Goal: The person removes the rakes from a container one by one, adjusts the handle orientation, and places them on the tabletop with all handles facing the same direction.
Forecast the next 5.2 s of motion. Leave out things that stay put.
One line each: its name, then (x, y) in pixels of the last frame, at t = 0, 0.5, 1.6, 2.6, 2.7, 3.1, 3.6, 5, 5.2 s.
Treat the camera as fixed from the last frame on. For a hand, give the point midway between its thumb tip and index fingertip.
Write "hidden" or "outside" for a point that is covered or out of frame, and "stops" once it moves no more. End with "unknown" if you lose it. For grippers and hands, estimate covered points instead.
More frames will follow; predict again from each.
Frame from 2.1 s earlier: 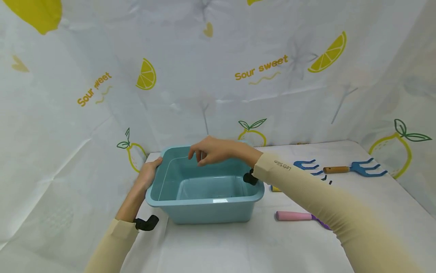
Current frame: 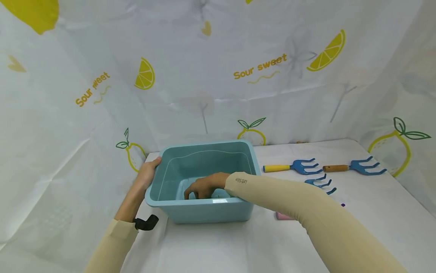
light blue plastic rake: hidden hidden (200, 195) (206, 183) (206, 182) (204, 179) (205, 176) (217, 159) (222, 155)
right hand: (196, 205) (193, 207) (197, 197) (192, 181) (192, 180) (191, 176) (191, 171) (207, 154) (212, 150)

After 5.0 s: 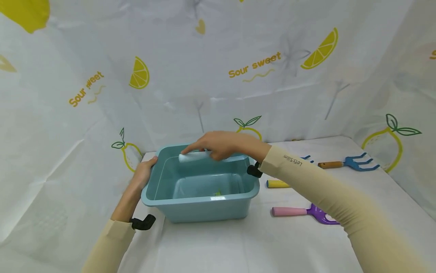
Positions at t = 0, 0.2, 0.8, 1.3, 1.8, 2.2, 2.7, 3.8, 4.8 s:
light blue plastic rake: (213, 158) (217, 154) (245, 146) (270, 143) (298, 144) (320, 149) (343, 159) (356, 180) (358, 182)
right hand: (203, 152) (208, 149) (233, 143) (258, 142) (285, 143) (308, 150) (335, 160) (349, 182) (348, 186)

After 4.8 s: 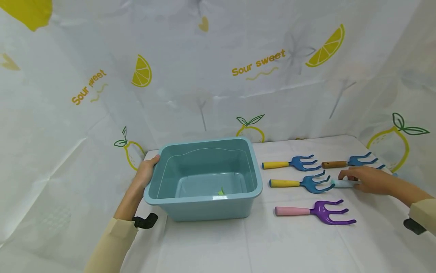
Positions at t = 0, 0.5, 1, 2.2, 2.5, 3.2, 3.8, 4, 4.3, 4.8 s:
right hand: (353, 186) (351, 180) (336, 163) (274, 140) (260, 139) (234, 146) (205, 153) (198, 156) (193, 164) (188, 176)

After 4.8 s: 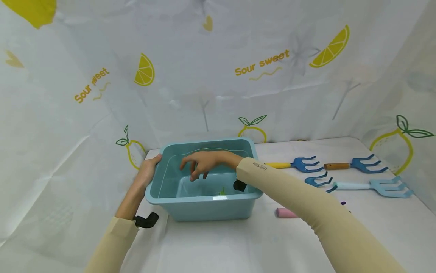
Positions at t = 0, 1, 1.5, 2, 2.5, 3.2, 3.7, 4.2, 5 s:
green rake with wooden handle: (222, 193) (222, 193) (218, 194) (213, 194) (209, 194) (203, 186) (199, 175) (201, 166) (209, 159)
right hand: (189, 175) (199, 200) (203, 206) (199, 206) (198, 198) (195, 187) (193, 175) (194, 165) (201, 158)

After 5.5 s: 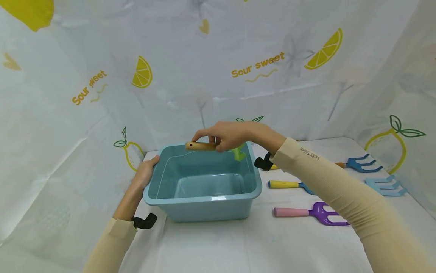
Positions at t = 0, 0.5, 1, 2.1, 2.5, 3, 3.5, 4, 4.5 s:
green rake with wooden handle: (217, 147) (237, 144) (255, 146) (303, 160) (326, 173) (352, 188) (378, 202) (383, 210) (383, 210)
right hand: (210, 146) (230, 143) (247, 145) (295, 161) (317, 174) (343, 190) (368, 202) (372, 210) unknown

